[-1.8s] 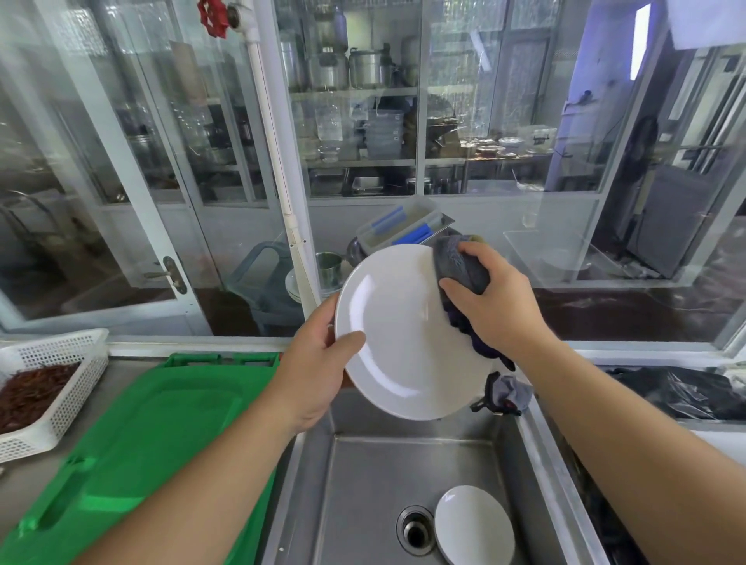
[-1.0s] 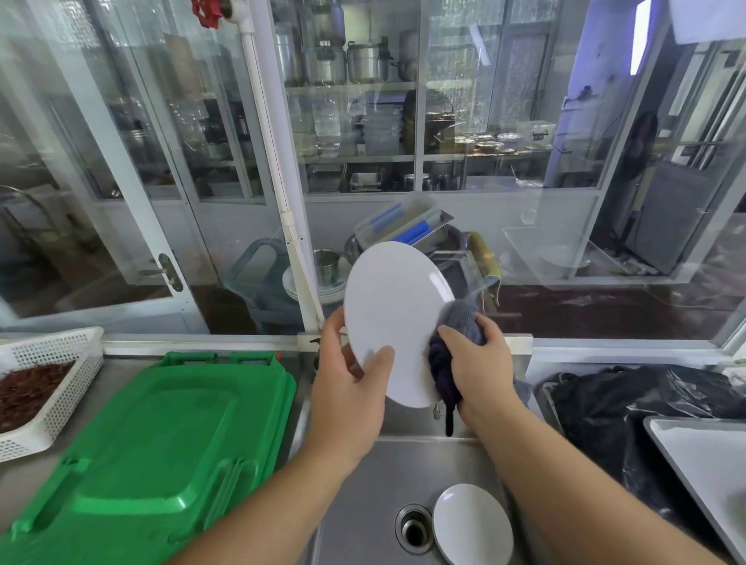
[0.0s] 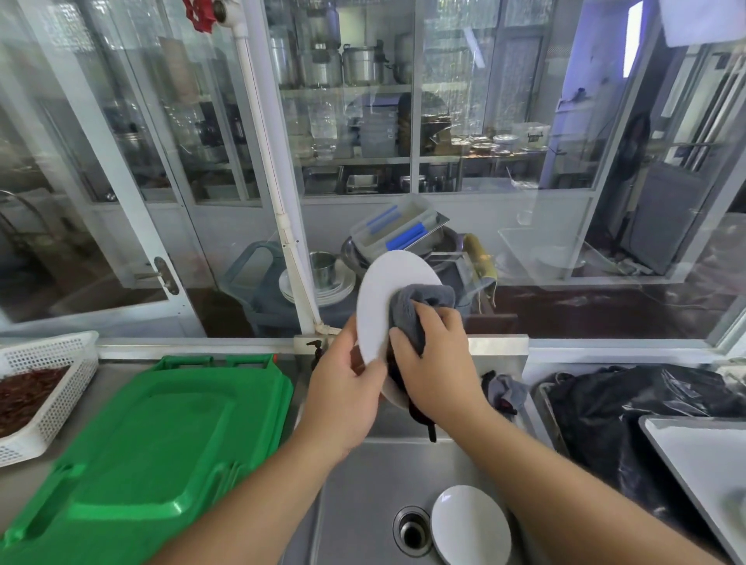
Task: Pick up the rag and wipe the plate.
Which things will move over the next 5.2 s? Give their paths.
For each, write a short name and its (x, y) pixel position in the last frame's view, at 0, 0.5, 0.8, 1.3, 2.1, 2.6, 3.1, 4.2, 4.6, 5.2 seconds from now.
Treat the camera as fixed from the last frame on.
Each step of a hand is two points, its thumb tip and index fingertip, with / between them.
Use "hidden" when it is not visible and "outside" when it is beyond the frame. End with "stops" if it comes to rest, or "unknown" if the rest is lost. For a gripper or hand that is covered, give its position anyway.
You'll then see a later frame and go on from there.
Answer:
white round plate: (390, 317) (405, 350) (401, 356) (413, 341) (400, 374) (401, 379) (394, 350) (388, 334) (394, 353) (384, 334)
dark gray rag: (414, 320) (443, 363) (459, 389) (476, 392) (410, 292) (395, 281) (454, 377) (438, 386) (462, 333) (420, 391)
left hand: (380, 357)/(381, 308) (380, 395)/(412, 326) (386, 398)/(429, 346) (355, 351)/(368, 346) (385, 379)/(394, 367) (386, 388)/(392, 369) (387, 389)/(391, 358) (395, 368)/(376, 319) (349, 353)/(360, 327) (380, 370)/(373, 330)
right hand: (395, 330)/(411, 304) (415, 321)/(415, 324) (440, 343)/(425, 341) (465, 338)/(444, 321) (406, 309)/(404, 293) (392, 302)/(390, 293) (448, 325)/(446, 341) (436, 342)/(430, 345) (451, 305)/(447, 309) (421, 356)/(420, 352)

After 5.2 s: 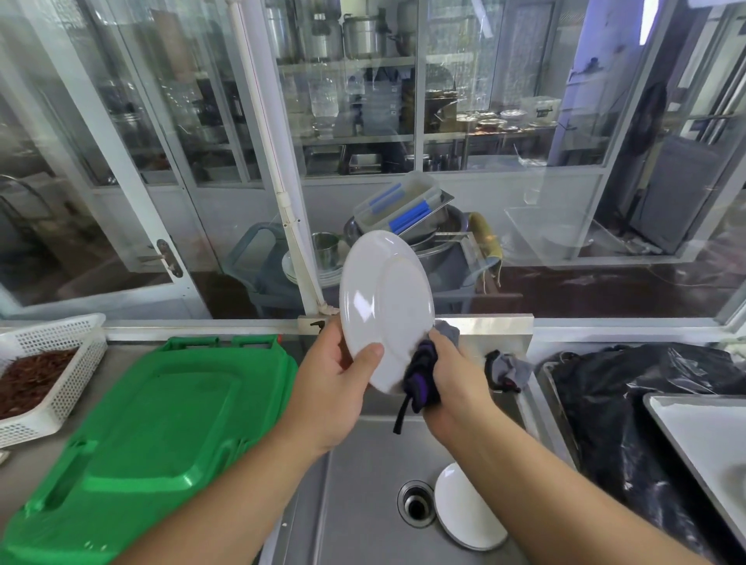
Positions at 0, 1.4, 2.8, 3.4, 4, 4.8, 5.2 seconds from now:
white round plate: (387, 311) (390, 327) (372, 332) (387, 349) (412, 325) (393, 338) (372, 365)
dark gray rag: (423, 368) (460, 313) (405, 333) (440, 347) (451, 363) (450, 411) (434, 436)
left hand: (383, 346)/(376, 306) (346, 327)/(357, 312) (363, 341)/(376, 330) (372, 363)/(383, 353) (384, 384)/(376, 370) (356, 374)/(364, 328) (303, 348)/(321, 344)
right hand: (425, 333)/(424, 330) (450, 302)/(457, 281) (400, 358)/(394, 344) (436, 336)/(446, 348) (443, 318)/(420, 324) (455, 330)/(416, 327) (432, 352)/(401, 348)

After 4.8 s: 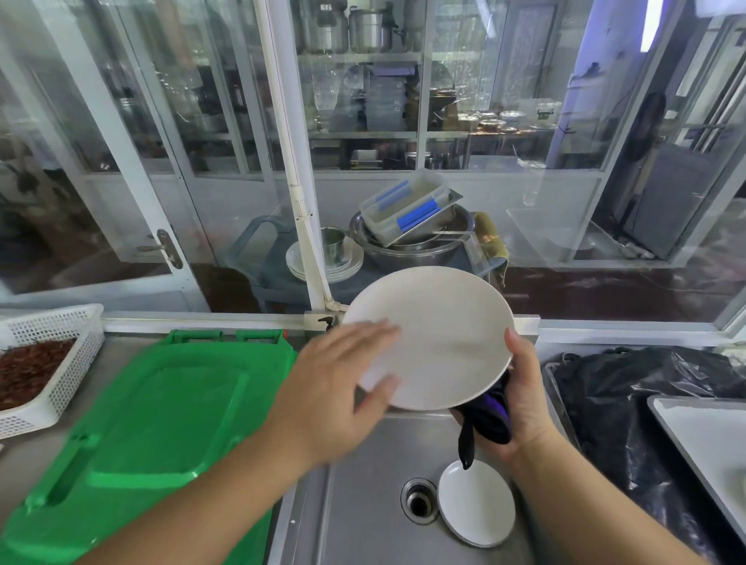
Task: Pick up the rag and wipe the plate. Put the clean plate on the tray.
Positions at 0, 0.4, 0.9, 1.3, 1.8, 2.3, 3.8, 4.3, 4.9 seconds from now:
white round plate: (428, 338) (409, 365) (469, 423) (643, 509) outside outside outside outside outside
dark gray rag: (486, 412) (470, 437) (557, 482) outside hidden hidden outside outside outside
left hand: (393, 373)/(398, 327) (329, 346)/(347, 342) (394, 392)/(406, 385) (558, 461)/(573, 449) outside outside outside outside outside
right hand: (494, 331)/(446, 327) (471, 353)/(430, 348) (538, 432)/(536, 420) outside unknown

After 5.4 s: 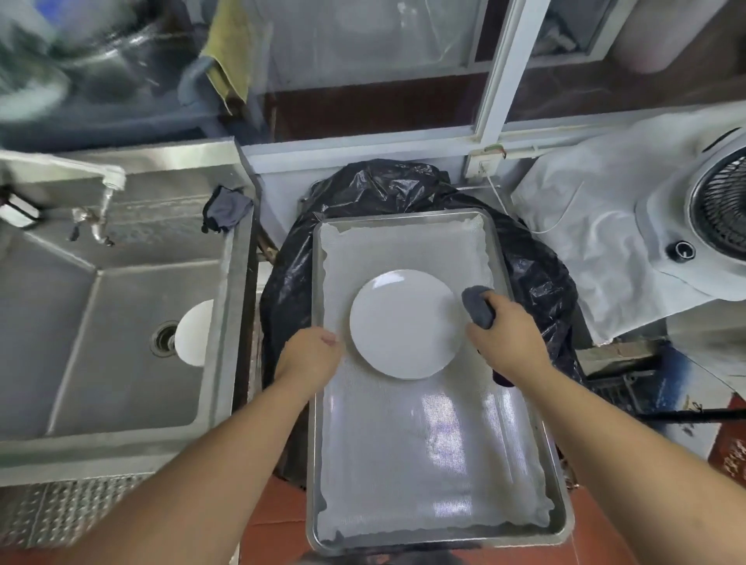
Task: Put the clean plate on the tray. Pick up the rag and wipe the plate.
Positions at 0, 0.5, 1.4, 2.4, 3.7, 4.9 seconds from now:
dark gray rag: (479, 310) (355, 333) (11, 452) (147, 335) (216, 328) (166, 346)
white round plate: (195, 333) (195, 333) (195, 333) (195, 333) (202, 329) (120, 330)
left hand: (334, 340)/(340, 339) (216, 401)/(217, 375) outside (32, 373)/(49, 364) (176, 341)/(175, 345) (108, 344)/(116, 331)
right hand: (479, 327)/(474, 311) (359, 352)/(350, 332) (7, 465)/(31, 453) (129, 334)/(155, 331) (207, 329)/(224, 323) (152, 346)/(174, 344)

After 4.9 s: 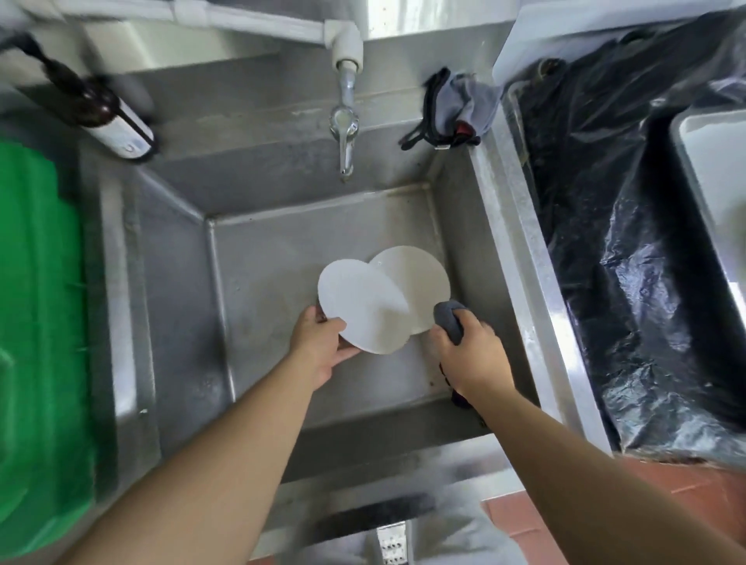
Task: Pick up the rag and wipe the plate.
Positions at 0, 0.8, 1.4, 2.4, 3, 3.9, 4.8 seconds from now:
dark gray rag: (450, 323) (281, 242) hidden hidden hidden hidden hidden
white round plate: (365, 306) (215, 346) hidden hidden hidden hidden hidden
left hand: (342, 327)/(334, 306) (198, 391)/(159, 335) unknown
right hand: (439, 325)/(447, 316) (297, 320)/(263, 241) unknown

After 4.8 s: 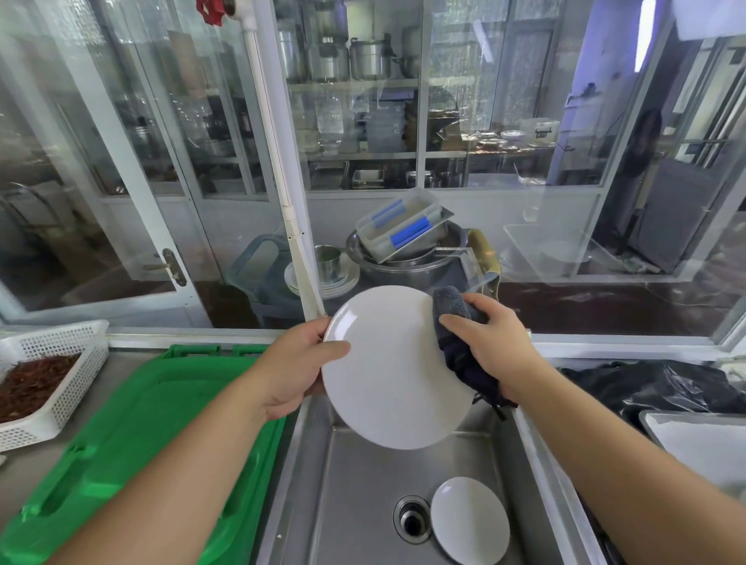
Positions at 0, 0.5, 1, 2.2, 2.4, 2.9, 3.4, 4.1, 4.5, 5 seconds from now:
dark gray rag: (458, 335) (449, 358) (469, 337) (435, 317) (414, 363) (426, 274) (453, 359) (472, 326) (447, 340) (438, 350)
white round plate: (399, 367) (398, 322) (409, 340) (391, 317) (381, 318) (413, 340) (400, 327) (424, 368) (406, 327) (421, 349)
left hand: (345, 349)/(359, 334) (380, 358)/(362, 319) (359, 333)/(371, 306) (362, 342)/(357, 300) (357, 344)/(345, 303) (381, 366)/(383, 330) (390, 377)/(362, 324) (371, 371)/(385, 348) (377, 351)/(382, 316) (401, 379)/(421, 319)
right hand: (444, 313)/(445, 296) (448, 335)/(449, 335) (462, 317)/(467, 301) (434, 305)/(432, 299) (412, 358)/(413, 366) (420, 299)/(419, 275) (442, 340)/(447, 331) (462, 321)/(467, 291) (436, 362)/(443, 342) (437, 324)/(438, 327)

